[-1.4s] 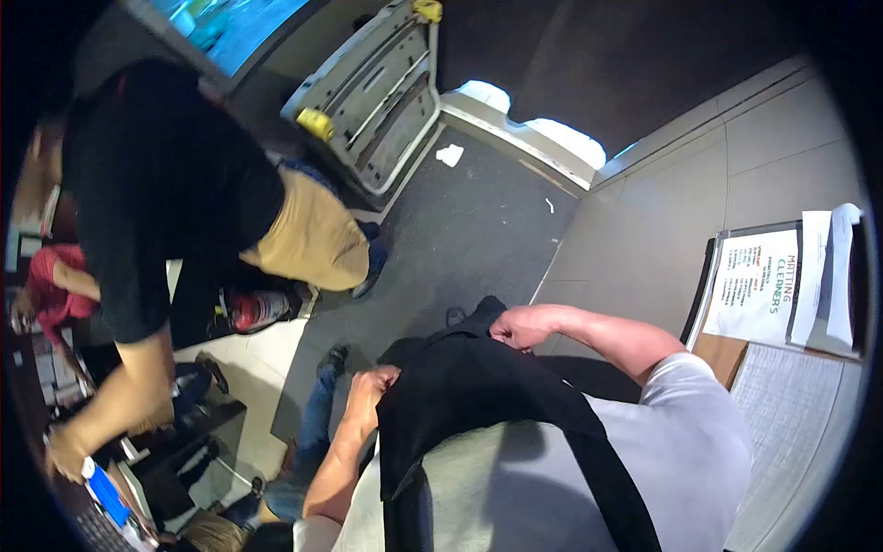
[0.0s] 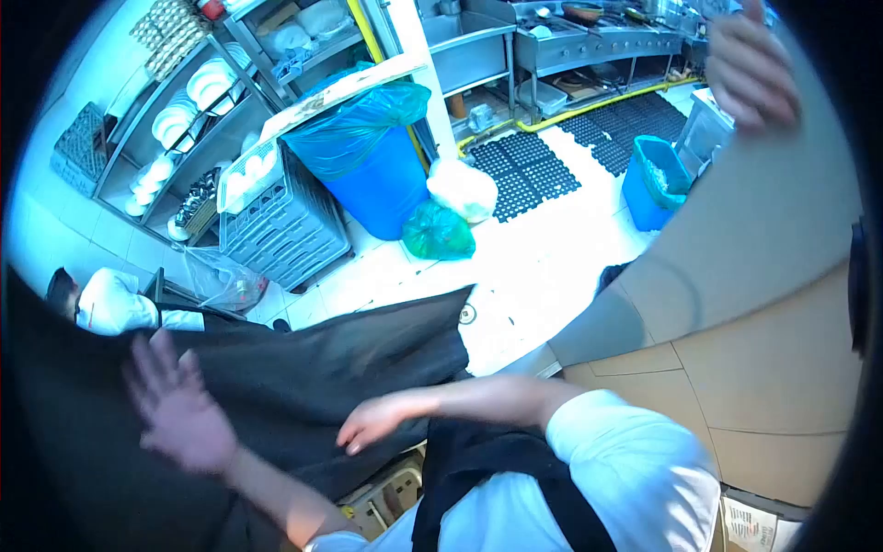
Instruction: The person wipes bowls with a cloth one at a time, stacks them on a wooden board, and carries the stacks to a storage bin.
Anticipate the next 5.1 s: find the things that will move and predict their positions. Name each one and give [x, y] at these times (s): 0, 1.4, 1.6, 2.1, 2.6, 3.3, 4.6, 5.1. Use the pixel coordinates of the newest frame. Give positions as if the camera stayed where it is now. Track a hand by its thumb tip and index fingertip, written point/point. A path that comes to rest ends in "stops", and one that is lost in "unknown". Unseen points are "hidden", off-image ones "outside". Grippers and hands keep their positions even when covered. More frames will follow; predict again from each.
gray-blue cloth: [290, 58] [290, 58] [290, 58] [268, 61] [257, 82] [245, 112] [290, 91] [319, 88]
small white bowl: hidden [266, 174] [266, 174] [266, 174] [266, 174] [268, 176] [271, 88] [316, 73]
dark curtain: [297, 393] hidden hidden hidden hidden hidden [245, 35] [245, 35]
left hand: [140, 438]/[130, 353] [211, 158]/[208, 152] [244, 130]/[244, 122] [232, 107]/[231, 106] [242, 89]/[247, 85] [273, 175]/[275, 177] [266, 86]/[269, 80] [289, 88]/[301, 95]
right hand: [356, 449]/[343, 443] [279, 98]/[279, 92] [282, 73]/[279, 63] [264, 48]/[263, 48] [255, 80]/[256, 80] [238, 126]/[241, 124] [277, 91]/[282, 81] [315, 85]/[319, 76]

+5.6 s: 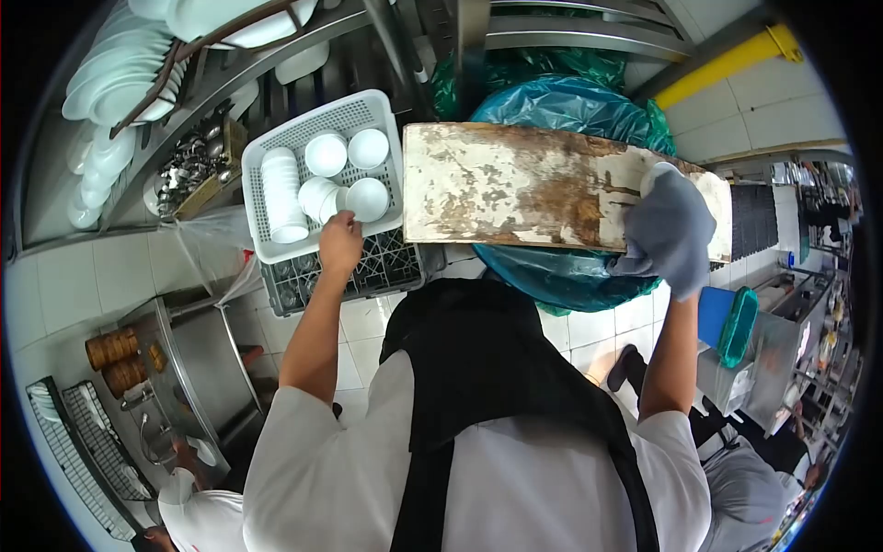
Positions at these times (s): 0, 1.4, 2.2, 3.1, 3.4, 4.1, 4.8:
gray-blue cloth: [669, 232] [396, 344] [257, 475] [601, 381] [724, 273] [719, 237] [362, 257]
small white bowl: [338, 206] [301, 246] [241, 409] [557, 285] [705, 205] [660, 183] [660, 183]
small white bowl: [367, 199] [367, 199] [367, 199] [367, 199] [367, 199] [369, 191] [320, 209]
left hand: [356, 219]/[351, 213] [283, 236]/[290, 223] [252, 411]/[269, 398] [472, 308]/[522, 292] [452, 258]/[449, 235] [376, 211]/[373, 203] [283, 196]/[300, 183]
right hand: [649, 217]/[655, 207] [387, 286]/[359, 250] [266, 434]/[236, 415] [581, 324]/[619, 288] [701, 246]/[714, 216] [715, 219]/[728, 206] [399, 282]/[408, 237]

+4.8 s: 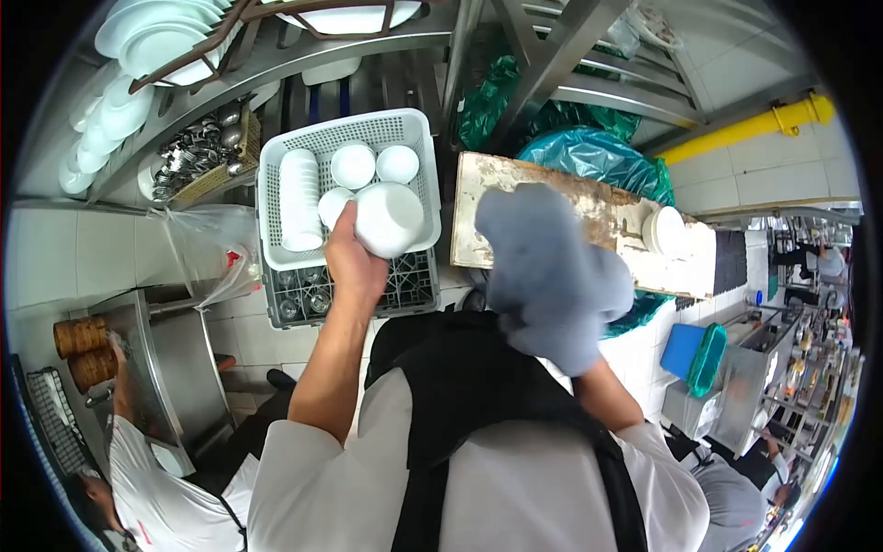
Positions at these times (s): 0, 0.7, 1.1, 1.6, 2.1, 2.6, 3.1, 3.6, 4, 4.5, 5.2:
gray-blue cloth: [549, 273] [514, 253] [503, 280] [609, 347] [560, 269] [641, 325] [681, 271] [659, 304] [566, 336] [487, 196] [535, 273]
small white bowl: [388, 219] [462, 235] [455, 242] [414, 191] [530, 216] [648, 264] [670, 225] stops
small white bowl: [397, 164] [397, 164] [397, 164] [397, 164] [397, 164] [397, 164] [397, 164] [398, 163] [394, 178] [425, 204] [530, 208]
left hand: [350, 198]/[368, 188] [461, 230]/[453, 189] [474, 214]/[484, 213] [381, 146]/[434, 146] [567, 217]/[561, 188] [643, 255]/[632, 251] [429, 244]/[419, 237] [407, 182]/[407, 173] [390, 171]/[395, 177] [443, 217]/[453, 235] [518, 175]/[546, 187]
right hand: [526, 299]/[538, 260] [452, 267]/[466, 187] [462, 281]/[462, 238] [600, 379]/[611, 359] [523, 278]/[532, 240] [626, 325]/[646, 296] [678, 261]/[688, 240] [665, 294]/[690, 263] [575, 341]/[588, 305] [448, 247]/[449, 198] [502, 250]/[525, 219]

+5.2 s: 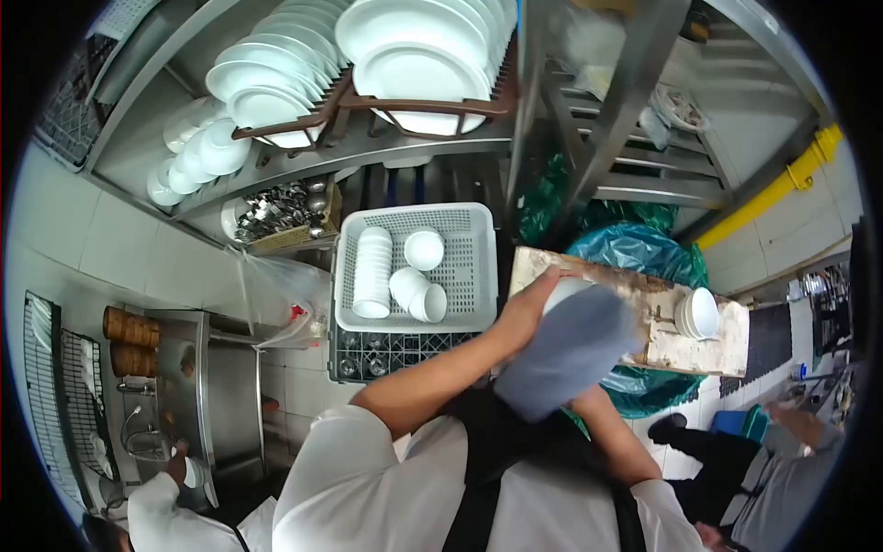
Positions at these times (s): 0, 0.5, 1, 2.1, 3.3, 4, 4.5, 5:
gray-blue cloth: [568, 349] [708, 363] [704, 336] [576, 383] [592, 332] [643, 399] [708, 346] [723, 382]
small white bowl: [566, 294] [744, 316] hidden [704, 309] [704, 309] [704, 309] hidden hidden
small white bowl: [429, 302] [429, 302] [429, 302] [426, 302] [553, 308] [647, 346] [707, 296] [710, 306]
left hand: [555, 266]/[579, 276] [569, 328]/[570, 324] [536, 329]/[534, 314] [439, 314]/[439, 311] [527, 281]/[554, 286] [662, 315]/[663, 341] [706, 284]/[693, 283] [707, 293]/[697, 294]
right hand: [543, 329]/[563, 303] [726, 365]/[731, 355] [719, 335]/[722, 314] [553, 377]/[546, 351] [552, 307]/[575, 272] [636, 388]/[650, 368] [709, 337]/[715, 313] [737, 373]/[743, 353]

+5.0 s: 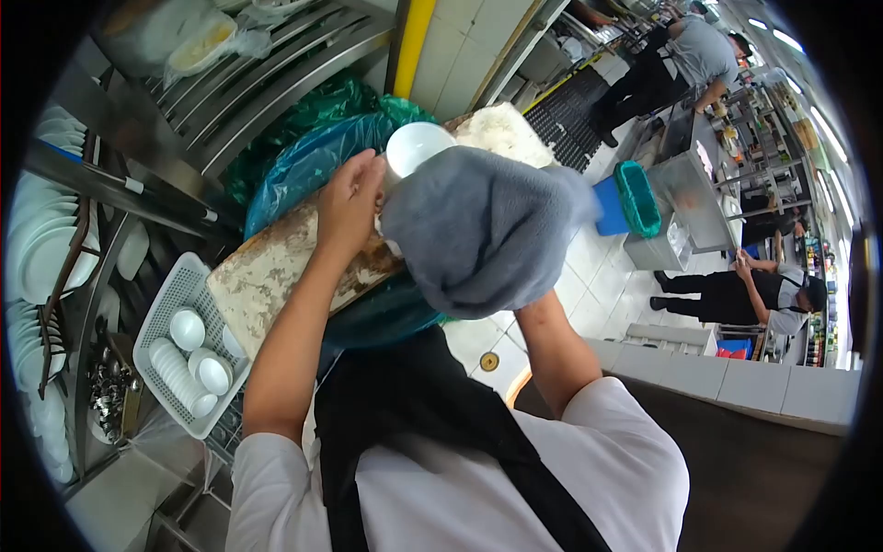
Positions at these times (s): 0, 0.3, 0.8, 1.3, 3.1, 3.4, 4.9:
gray-blue cloth: [483, 230] [380, 271] [164, 343] [128, 387] [177, 362] [256, 365] [279, 377]
small white bowl: [233, 339] [233, 339] [233, 339] [233, 339] [233, 339] [233, 339] [194, 362]
left hand: [371, 156]/[377, 159] [282, 264]/[297, 244] [122, 315]/[124, 284] [63, 390]/[60, 367] [27, 314]/[45, 290] [108, 215]/[127, 235] [155, 370]/[164, 345]
right hand: [492, 207]/[490, 172] [416, 235]/[419, 200] [235, 313]/[226, 268] [159, 302]/[158, 306] [488, 273]/[492, 167] [240, 384]/[232, 326] [234, 348]/[215, 319]

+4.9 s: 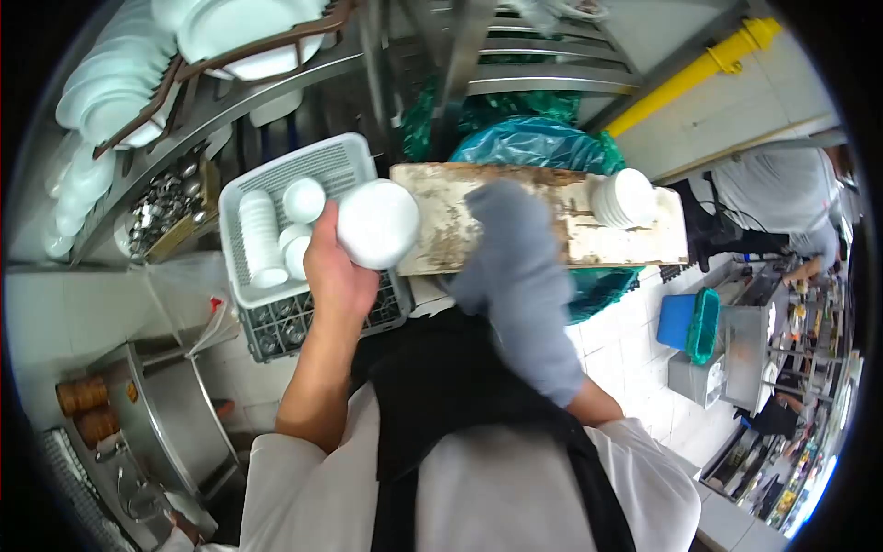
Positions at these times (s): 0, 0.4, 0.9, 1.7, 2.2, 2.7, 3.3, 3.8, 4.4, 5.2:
gray-blue cloth: [521, 287] [561, 243] [581, 289] [661, 227] [690, 236] [490, 245] [502, 252] [527, 251] [671, 227] [705, 287]
small white bowl: [377, 224] [499, 253] [537, 242] [628, 186] [636, 193] [636, 193] [636, 193] [636, 193] hidden hidden
small white bowl: [298, 257] [298, 257] [298, 257] [298, 257] [303, 256] [343, 227] [432, 209] [460, 224] [635, 184] [652, 196]
left hand: [330, 201]/[356, 186] [491, 224]/[484, 258] [574, 268]/[573, 221] [349, 238]/[340, 234] [326, 251]/[314, 252] [305, 212]/[323, 199] [377, 180]/[406, 170] [452, 164]/[482, 192] [611, 162]/[595, 169] [653, 198]/[637, 178]
right hand: [480, 237]/[495, 201] [506, 261]/[537, 176] [547, 286]/[556, 232] [652, 197]/[655, 197] [666, 237]/[674, 168] [442, 263]/[441, 189] [438, 246]/[463, 159] [506, 252]/[507, 209] [662, 204]/[667, 181] [711, 281]/[707, 254]

